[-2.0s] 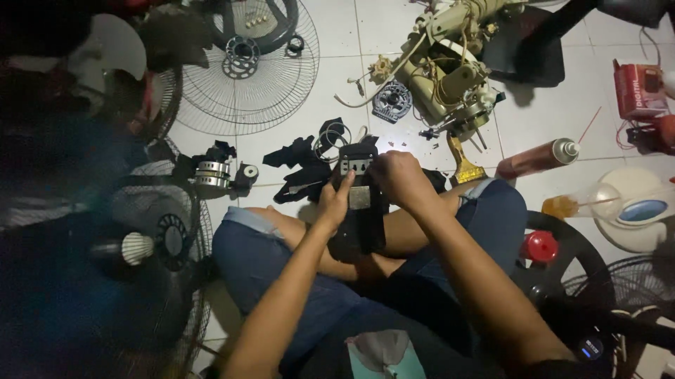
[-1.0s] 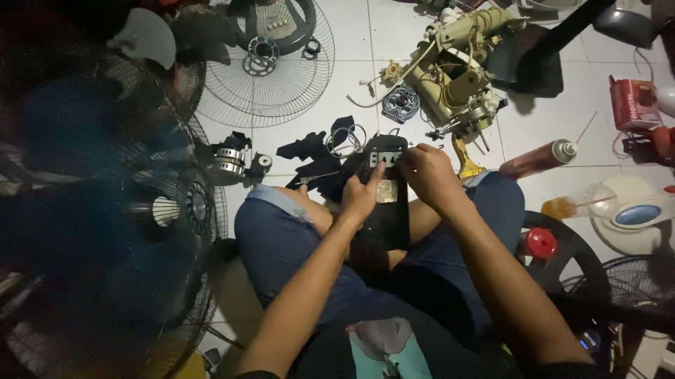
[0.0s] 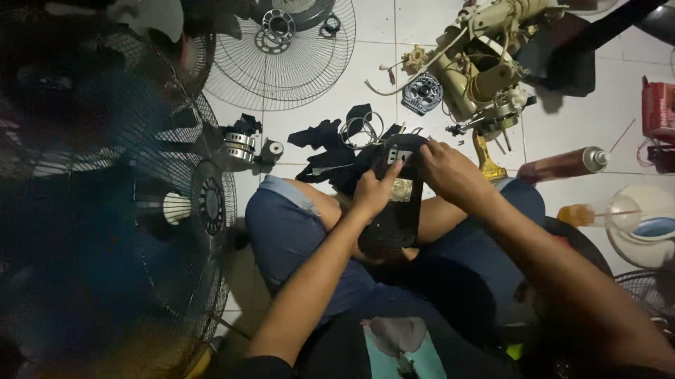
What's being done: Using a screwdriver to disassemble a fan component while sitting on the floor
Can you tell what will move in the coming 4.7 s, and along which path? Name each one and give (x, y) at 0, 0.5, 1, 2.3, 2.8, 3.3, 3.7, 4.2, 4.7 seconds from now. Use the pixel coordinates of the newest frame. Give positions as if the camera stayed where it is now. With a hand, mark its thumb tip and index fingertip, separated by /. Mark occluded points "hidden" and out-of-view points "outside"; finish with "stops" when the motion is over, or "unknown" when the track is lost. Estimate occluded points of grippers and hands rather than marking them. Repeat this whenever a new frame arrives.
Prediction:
black fan switch housing with metal bracket: (398, 194) (394, 189) (395, 186) (393, 186) (392, 190) (390, 185) (393, 183) (383, 182) (380, 176)
left hand: (402, 160)/(390, 172) (395, 156)/(389, 166) (396, 158)/(387, 168) (397, 157)/(384, 171) (396, 158)/(384, 171) (392, 153)/(384, 163) (399, 140)/(384, 149) (396, 138)/(375, 137) (389, 140)/(368, 143)
right hand: (425, 172)/(429, 168) (424, 160)/(425, 152) (413, 157)/(417, 153) (420, 158)/(419, 153) (424, 164)/(417, 157) (441, 152)/(441, 145) (411, 168)/(408, 156) (389, 180)/(394, 162) (418, 149)/(415, 137)

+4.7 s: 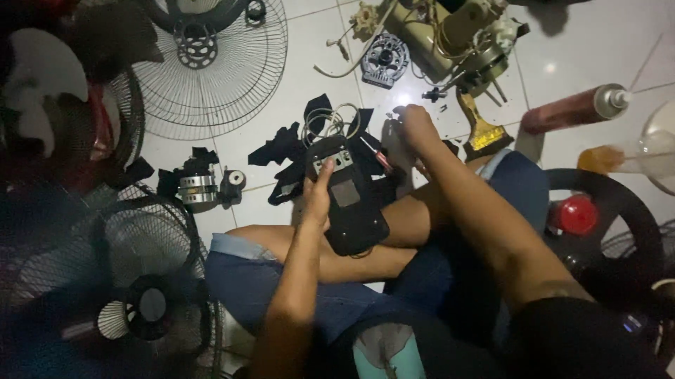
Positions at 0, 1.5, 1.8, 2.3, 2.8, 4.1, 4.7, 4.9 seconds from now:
black fan switch housing with metal bracket: (345, 195) (356, 199) (356, 203) stops
left hand: (340, 156)/(326, 155) (356, 163)/(332, 143) (351, 172)/(329, 148) (350, 184)/(328, 149) (348, 184)/(328, 149) (358, 185)/(329, 148) stops
right hand: (399, 124)/(393, 111) (375, 155)/(375, 149) (339, 175)/(346, 166) (350, 177)/(349, 169) (345, 177)/(346, 167) (351, 174)/(350, 169) (355, 174)/(349, 175) (352, 176)/(351, 176)

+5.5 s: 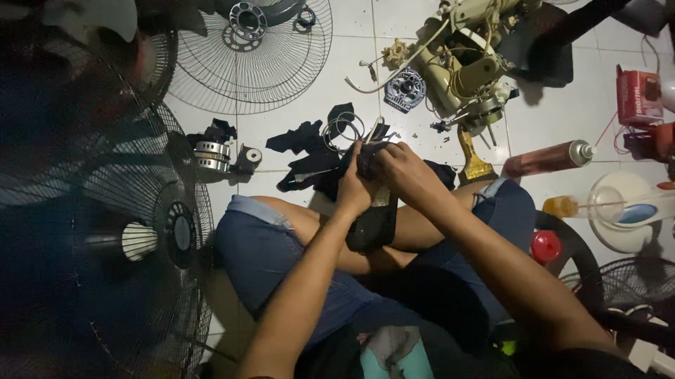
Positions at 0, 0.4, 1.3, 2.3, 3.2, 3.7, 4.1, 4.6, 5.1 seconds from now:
black fan switch housing with metal bracket: (373, 197) (374, 197) (375, 198) (376, 198) (377, 198) (369, 191) (363, 184) stops
left hand: (381, 177)/(359, 142) (378, 176)/(360, 138) (384, 176)/(363, 141) (385, 177)/(362, 141) (390, 173)/(359, 141) (376, 161)/(351, 146) (369, 148)/(345, 146) (375, 150)/(351, 147) (376, 154)/(356, 147)
right hand: (384, 166)/(381, 165) (386, 170)/(380, 162) (380, 168)/(379, 164) (382, 174)/(376, 162) (396, 166)/(401, 167) (427, 148)/(431, 161) (405, 145)/(401, 137) stops

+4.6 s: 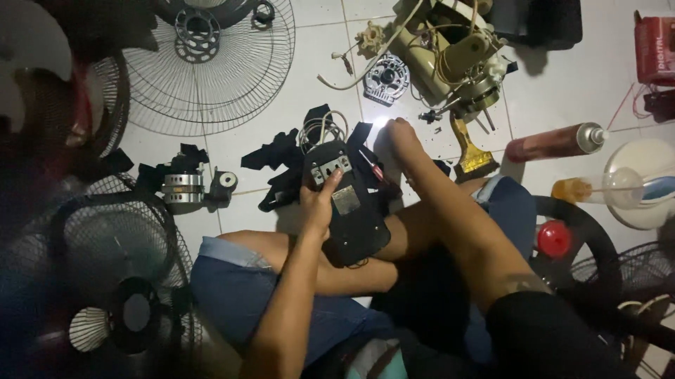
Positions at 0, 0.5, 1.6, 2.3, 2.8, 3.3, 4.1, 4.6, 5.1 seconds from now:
black fan switch housing with metal bracket: (345, 202) (347, 205) (350, 215) (351, 215) (350, 218) (352, 218) (350, 220) (353, 217) (347, 214)
left hand: (349, 169)/(327, 163) (350, 175)/(331, 164) (357, 175)/(329, 155) (354, 184)/(320, 155) (352, 187)/(316, 157) (355, 186)/(321, 161) (350, 186)/(317, 160) (357, 182)/(327, 155) (341, 175)/(316, 158)
right hand: (390, 133)/(388, 130) (394, 136)/(391, 134) (367, 180)/(365, 173) (370, 179)/(375, 177) (370, 181)/(368, 177) (368, 183)/(367, 179) (367, 183)/(367, 179) (368, 184)/(369, 179) (397, 150)/(403, 153)

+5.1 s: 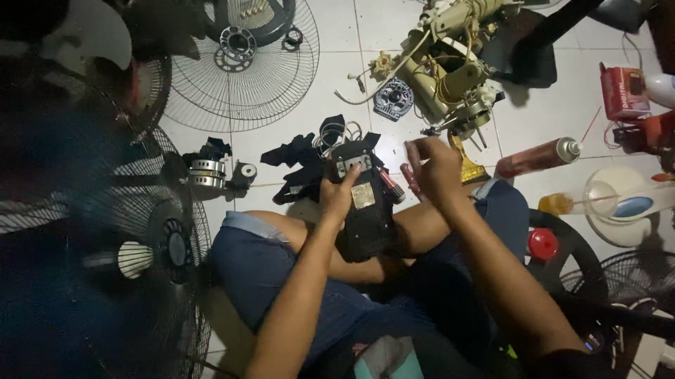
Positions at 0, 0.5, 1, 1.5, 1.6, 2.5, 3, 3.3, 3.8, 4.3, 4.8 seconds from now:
left hand: (361, 159)/(337, 150) (372, 178)/(347, 164) (379, 176)/(359, 158) (361, 185)/(339, 150) (363, 183)/(357, 155) (356, 185)/(343, 149) (361, 167)/(340, 145) (361, 167)/(340, 148) (364, 176)/(344, 148) (360, 176)/(342, 148) (359, 186)/(342, 145)
right hand: (408, 145)/(413, 149) (402, 152)/(398, 148) (401, 131)/(401, 127) (358, 181)/(358, 166) (358, 176)/(359, 170) (361, 171)/(365, 168) (363, 170)/(368, 164) (364, 169)/(370, 164) (364, 172)/(370, 163) (366, 176)/(368, 169) (365, 179)/(365, 170)

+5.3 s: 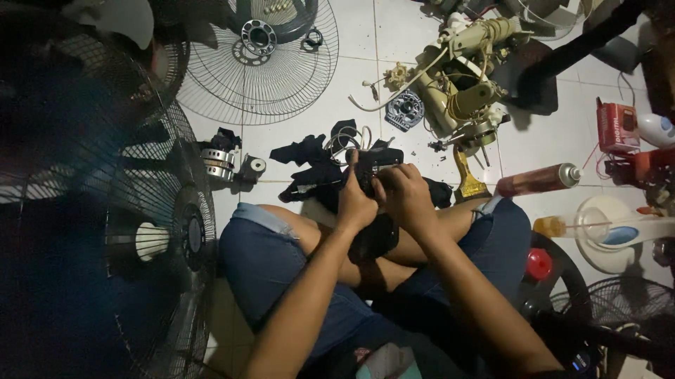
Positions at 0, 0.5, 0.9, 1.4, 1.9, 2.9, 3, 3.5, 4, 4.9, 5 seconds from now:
red-handled screwdriver: hidden hidden hidden hidden hidden (438, 206) (430, 207) (426, 204) (423, 201) (425, 196) (426, 195)
left hand: (373, 182)/(358, 154) (373, 186)/(356, 150) (370, 192)/(361, 153) (371, 192)/(360, 152) (398, 185)/(366, 151) (390, 182)/(364, 152) (382, 185)/(362, 152) (392, 184)/(366, 153) (394, 185)/(366, 154) stops
right hand: (375, 180)/(379, 174) (375, 178)/(377, 175) (378, 187)/(381, 175) (377, 181)/(380, 176) (405, 183)/(409, 185) (441, 219)/(448, 206) (433, 219)/(441, 206) (429, 215)/(434, 204) (431, 213)/(425, 203) (430, 211)/(438, 181) (427, 204)/(442, 184)

